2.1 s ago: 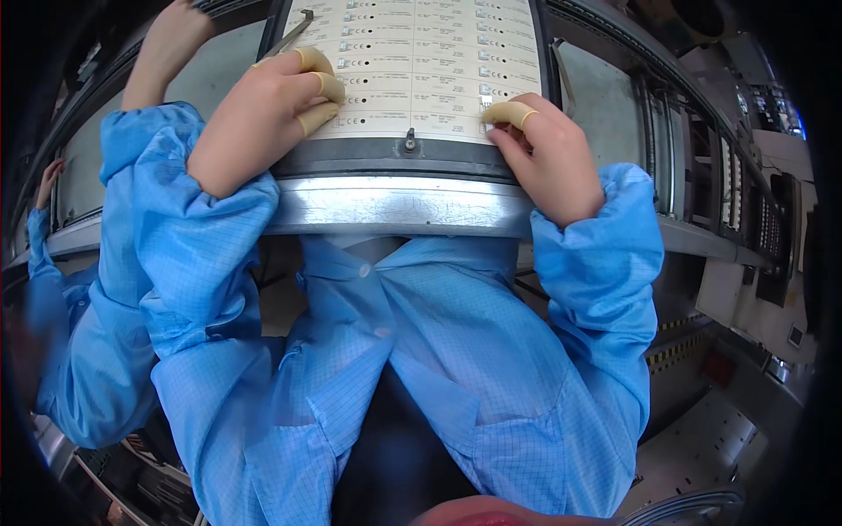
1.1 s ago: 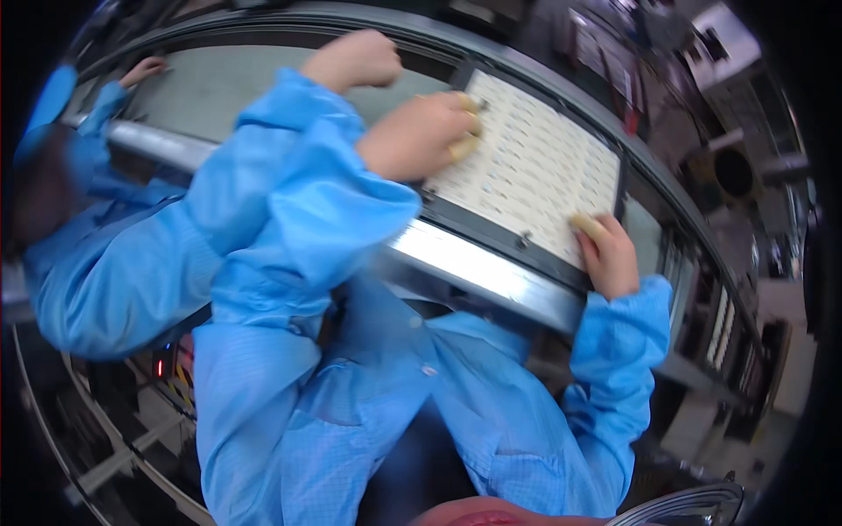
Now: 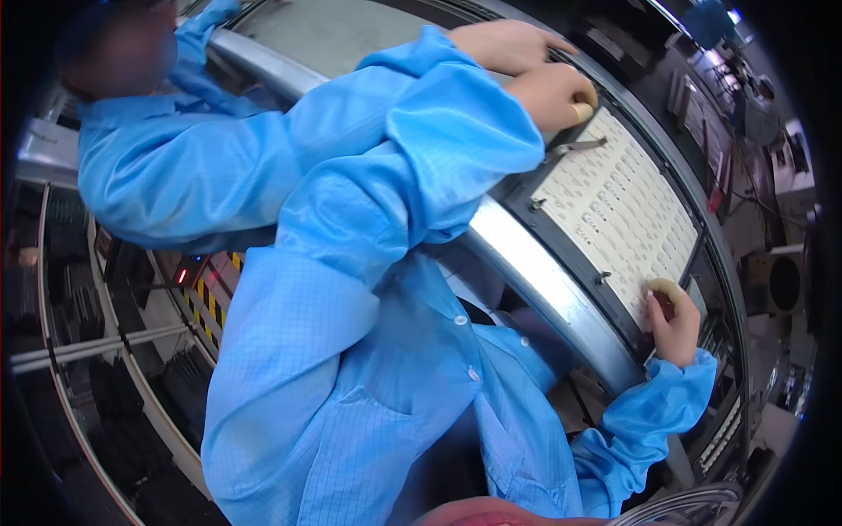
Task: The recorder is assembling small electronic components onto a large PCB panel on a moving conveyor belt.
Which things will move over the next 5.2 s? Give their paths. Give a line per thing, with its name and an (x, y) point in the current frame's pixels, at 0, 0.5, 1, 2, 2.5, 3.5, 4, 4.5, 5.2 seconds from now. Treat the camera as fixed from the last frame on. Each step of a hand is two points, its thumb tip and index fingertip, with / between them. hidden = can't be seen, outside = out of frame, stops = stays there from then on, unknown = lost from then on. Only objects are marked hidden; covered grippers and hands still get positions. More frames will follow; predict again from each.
small white connector: hidden hidden hidden hidden (630, 88) (598, 196) (588, 215) (572, 240) hidden
left hand: (584, 111)/(590, 104) (605, 32)/(608, 11) (599, 40)/(598, 32) (601, 11)/(602, 4) (630, 82)/(648, 72) (587, 196)/(608, 193) (573, 212)/(591, 213) (558, 237)/(578, 234) (562, 255)/(578, 250)
right hand: (653, 296)/(654, 283) (653, 296)/(657, 282) (650, 291)/(653, 280) (646, 288)/(649, 276) (648, 301)/(654, 289) (641, 306)/(650, 284) (662, 300)/(667, 288) (669, 300)/(671, 292) (662, 299)/(668, 285)

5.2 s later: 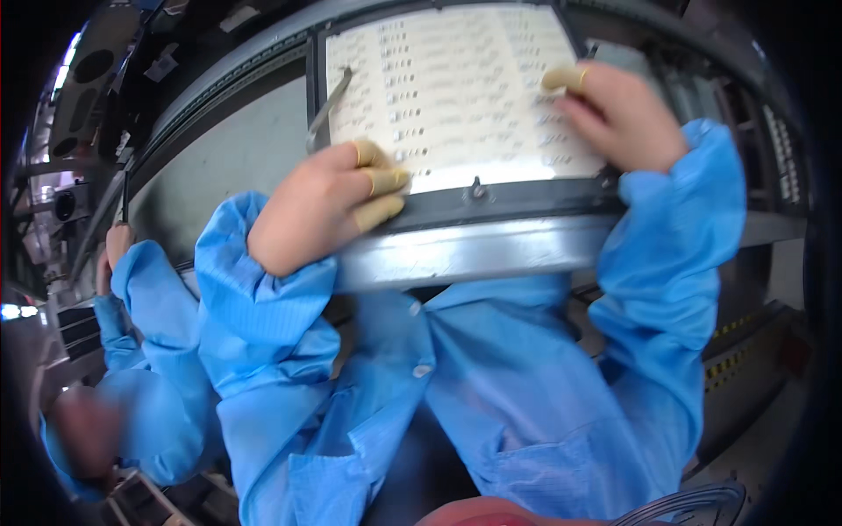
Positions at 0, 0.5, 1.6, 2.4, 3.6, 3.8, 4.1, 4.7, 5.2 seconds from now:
cream PCB panel in black carrier: (458, 95) (468, 81) (479, 89) stops
long red hold-down bar: hidden hidden outside outside (550, 72) stops
metal swivel clamp arm: hidden hidden hidden hidden hidden hidden (617, 82) (562, 75) (582, 107)
left hand: (395, 201)/(406, 178) (426, 122)/(422, 99) (389, 55)/(381, 48) (553, 11)/(551, 46) (503, 64)/(535, 27) (507, 64)/(537, 31) (507, 63)/(534, 29) (502, 71)/(536, 33) outside
right hand: (564, 102)/(554, 82) (509, 4)/outside outside (593, 85)/outside (550, 94)/(553, 51) (553, 83)/(563, 49) (600, 43)/(623, 59) (545, 87)/(557, 81) (585, 45)/(586, 42)

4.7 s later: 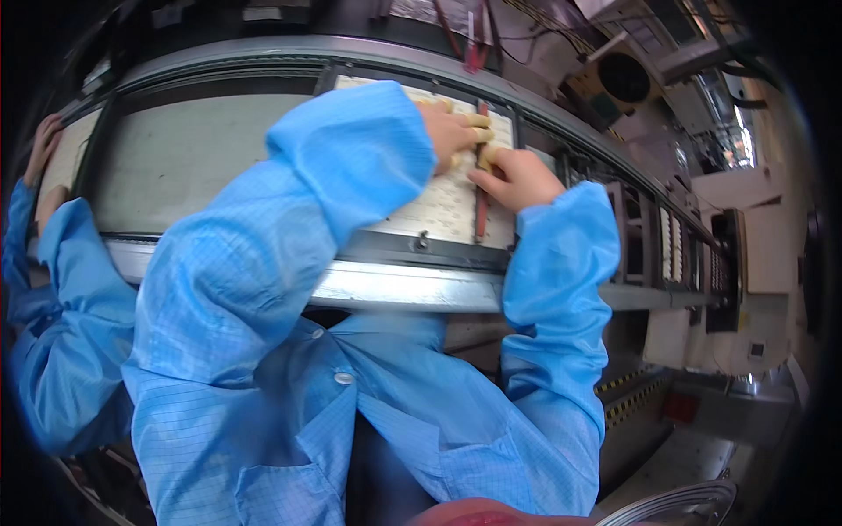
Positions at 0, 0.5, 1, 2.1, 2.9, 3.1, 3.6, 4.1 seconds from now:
cream PCB panel in black carrier: (432, 178) (432, 178) (432, 178) (432, 178) (432, 178) (432, 178) (454, 154) (587, 202)
long red hold-down bar: hidden hidden hidden (426, 146) (419, 153) (409, 141) (577, 187) (577, 187)
metal swivel clamp arm: hidden (323, 139) (323, 139) hidden hidden (393, 152) (485, 170) (576, 197)
metal swivel clamp arm: (497, 171) (506, 200) stops
left hand: (446, 153)/(485, 130) (404, 11)/(381, 8) (379, 17)/(383, 26) (382, 119)/(374, 108) (403, 141)/(404, 133) (377, 151)/(384, 131) (178, 165)/(173, 120) (218, 139)/(224, 101)
right hand: (477, 175)/(487, 172) (521, 149)/(522, 146) (524, 142)/(524, 136) (404, 187)/(423, 137) (398, 188)/(431, 139) (388, 186)/(422, 137) (287, 201)/(302, 184) (519, 215)/(517, 203)

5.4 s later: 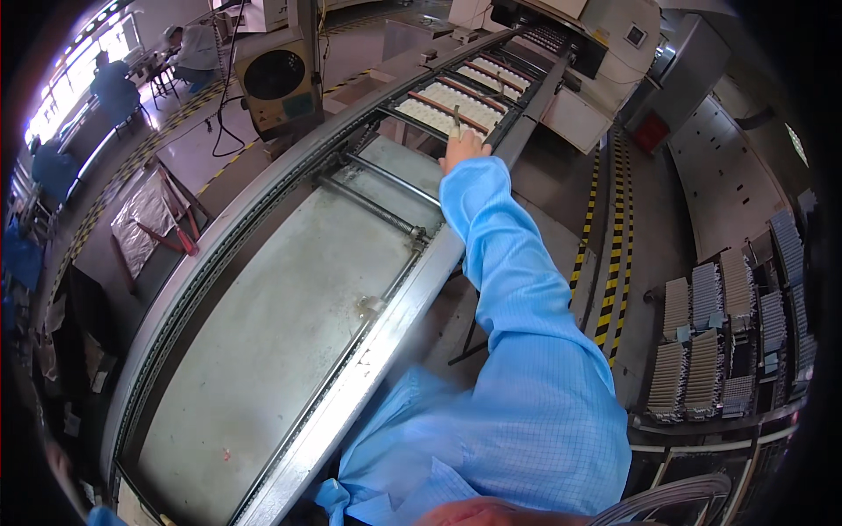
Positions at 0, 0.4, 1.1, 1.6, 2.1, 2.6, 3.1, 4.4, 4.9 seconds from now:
cream PCB panel in black carrier: (451, 109) (257, 347) stops
cream PCB panel in black carrier: (134, 508) (136, 485) (164, 486) (157, 518) stops
small white connector: hidden hidden hidden (138, 476) (131, 439) (132, 433) (131, 434) hidden hidden
small white connector: hidden hidden hidden hidden (141, 494) (105, 480) (108, 485) (113, 484) (104, 482)
small white connector: hidden hidden hidden hidden hidden hidden hidden (142, 486) (137, 452)
right hand: (445, 161)/(457, 134) (441, 175)/(448, 155) (194, 400)/(165, 391) (141, 475)/(132, 469) (130, 440)/(126, 433) (134, 435)/(132, 430) (132, 435)/(130, 428) (142, 486)/(140, 480) (136, 454)/(133, 447)

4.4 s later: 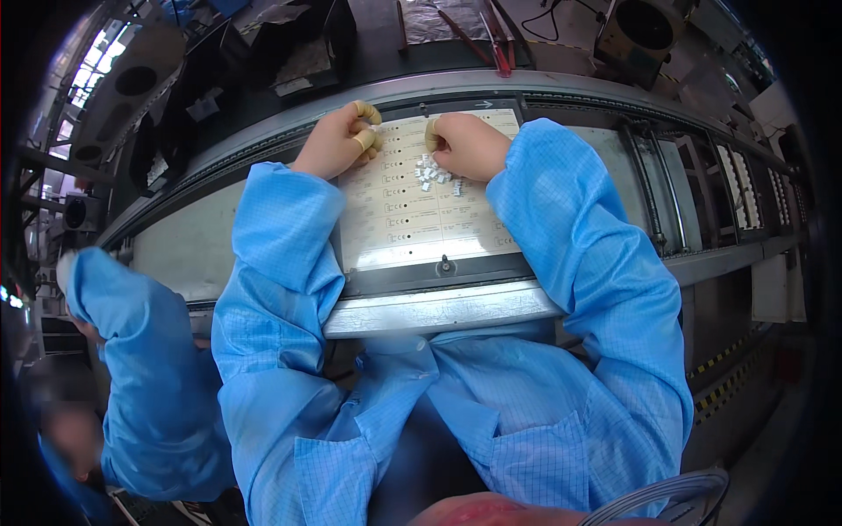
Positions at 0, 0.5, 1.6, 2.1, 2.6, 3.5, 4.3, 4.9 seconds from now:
small white connector: (432, 154) (485, 127) (476, 125) hidden hidden hidden hidden hidden
small white connector: hidden hidden hidden (449, 164) (479, 132) (479, 139) (474, 137) (498, 139)
left hand: (369, 132)/(379, 128) (356, 107)/(369, 109) (372, 129)/(373, 122) (373, 133)/(374, 125) (382, 124)/(388, 114) (381, 135)/(386, 125) (380, 141)/(383, 134) (407, 176)/(413, 160)
right hand: (437, 154)/(437, 149) (486, 128)/(481, 121) (480, 131)/(474, 121) (456, 165)/(458, 161) (483, 138)/(478, 130) (482, 140)/(480, 135) (475, 143)/(466, 133) (501, 143)/(499, 136)

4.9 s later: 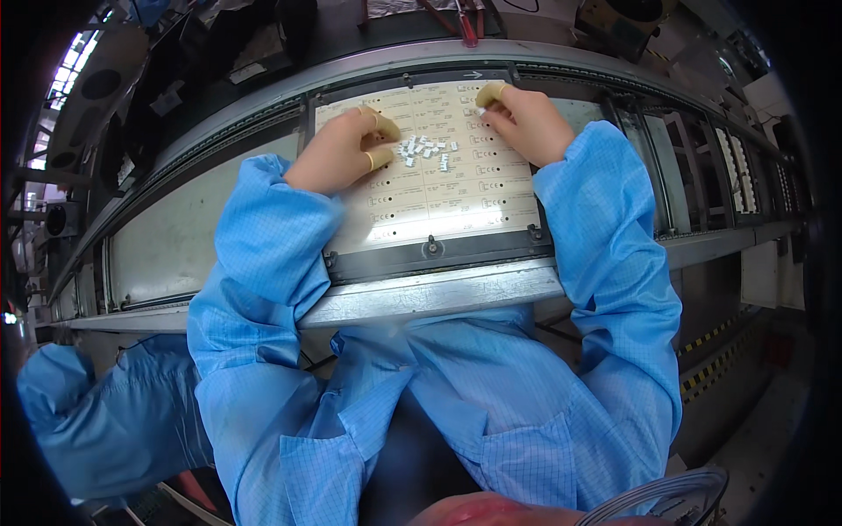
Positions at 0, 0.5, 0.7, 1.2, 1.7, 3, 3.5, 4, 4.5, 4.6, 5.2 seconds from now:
small white connector: hidden (396, 141) (377, 125) (369, 125) (371, 119) (375, 109) hidden hidden hidden hidden hidden
small white connector: hidden hidden hidden (465, 138) (499, 130) (487, 131) (484, 131) (481, 125) (477, 117) stops
small white connector: hidden hidden hidden hidden hidden (418, 141) (389, 134) (371, 121) (367, 128) (363, 128) (366, 134)
small white connector: hidden hidden hidden hidden hidden hidden hidden (461, 156) (486, 143) (489, 146) (493, 141)
left hand: (385, 153)/(392, 136) (392, 153)/(390, 141) (376, 130)/(374, 117) (362, 131)/(368, 117) (371, 125)/(374, 119) (404, 162)/(414, 149) (379, 143)/(385, 134) (366, 126)/(369, 114) (362, 134)/(366, 124) stops
right hand: (485, 117)/(483, 109) (480, 124)/(476, 118) (480, 126)/(475, 119) (469, 142)/(463, 129) (502, 136)/(496, 126) (491, 136)/(489, 129) (490, 137)/(487, 129) (470, 157)/(459, 149) (491, 146)/(483, 139) (494, 150)/(486, 143) (497, 145)/(490, 135)

